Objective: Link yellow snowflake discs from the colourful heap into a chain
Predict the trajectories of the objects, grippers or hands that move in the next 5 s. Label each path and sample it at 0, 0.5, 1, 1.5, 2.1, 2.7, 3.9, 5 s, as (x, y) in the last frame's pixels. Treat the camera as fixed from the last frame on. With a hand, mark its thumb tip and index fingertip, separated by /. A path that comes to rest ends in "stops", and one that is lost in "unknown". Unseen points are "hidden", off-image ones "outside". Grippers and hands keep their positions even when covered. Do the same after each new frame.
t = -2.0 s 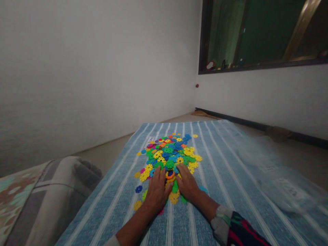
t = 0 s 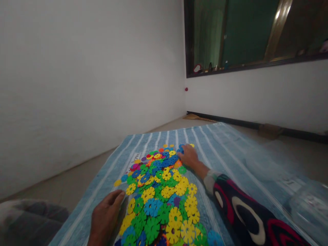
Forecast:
heap of colourful snowflake discs: (160, 195) (158, 194) (159, 192) (159, 196) (152, 208) (148, 210) (153, 216) (153, 220)
right hand: (179, 153)/(181, 151) (167, 153)/(172, 152) (170, 159)/(173, 157) (172, 181)/(173, 171) (164, 188)/(167, 179) (164, 211)/(167, 194) outside (180, 184)/(176, 184)

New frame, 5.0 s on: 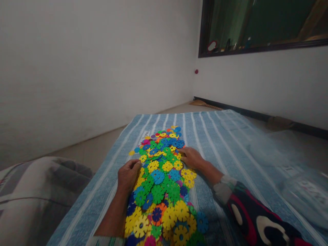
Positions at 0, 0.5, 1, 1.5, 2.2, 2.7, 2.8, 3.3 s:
right hand: (184, 159)/(180, 158) (182, 163)/(179, 159) (180, 166)/(183, 166) (182, 164)/(185, 162) (195, 173)/(194, 173) (195, 177)/(191, 176) (193, 179)/(190, 175) (197, 186)/(191, 180)

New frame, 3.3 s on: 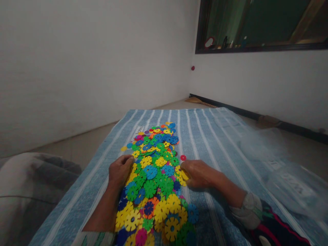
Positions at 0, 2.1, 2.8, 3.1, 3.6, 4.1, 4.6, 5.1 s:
large yellow snowflake disc: (183, 175) (199, 122) (202, 124) stops
right hand: (189, 180)/(184, 175) (202, 124)/(202, 122) (177, 141)/(176, 140) (175, 144)/(175, 143) (176, 147)/(175, 144) (176, 147)/(176, 144) (176, 146)/(175, 144) (175, 148)/(173, 148)

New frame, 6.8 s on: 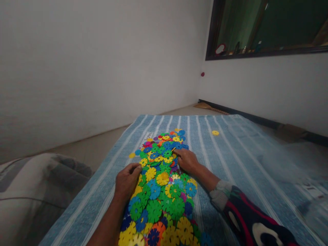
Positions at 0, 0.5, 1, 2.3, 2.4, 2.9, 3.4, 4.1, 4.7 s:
right hand: (180, 157)/(174, 156) (174, 159)/(173, 159) (186, 160)/(187, 159) (175, 176)/(171, 178) (172, 177)/(167, 178) (170, 182)/(170, 182) (170, 181)/(171, 177) (187, 132)/(186, 131) (184, 134)/(183, 133)

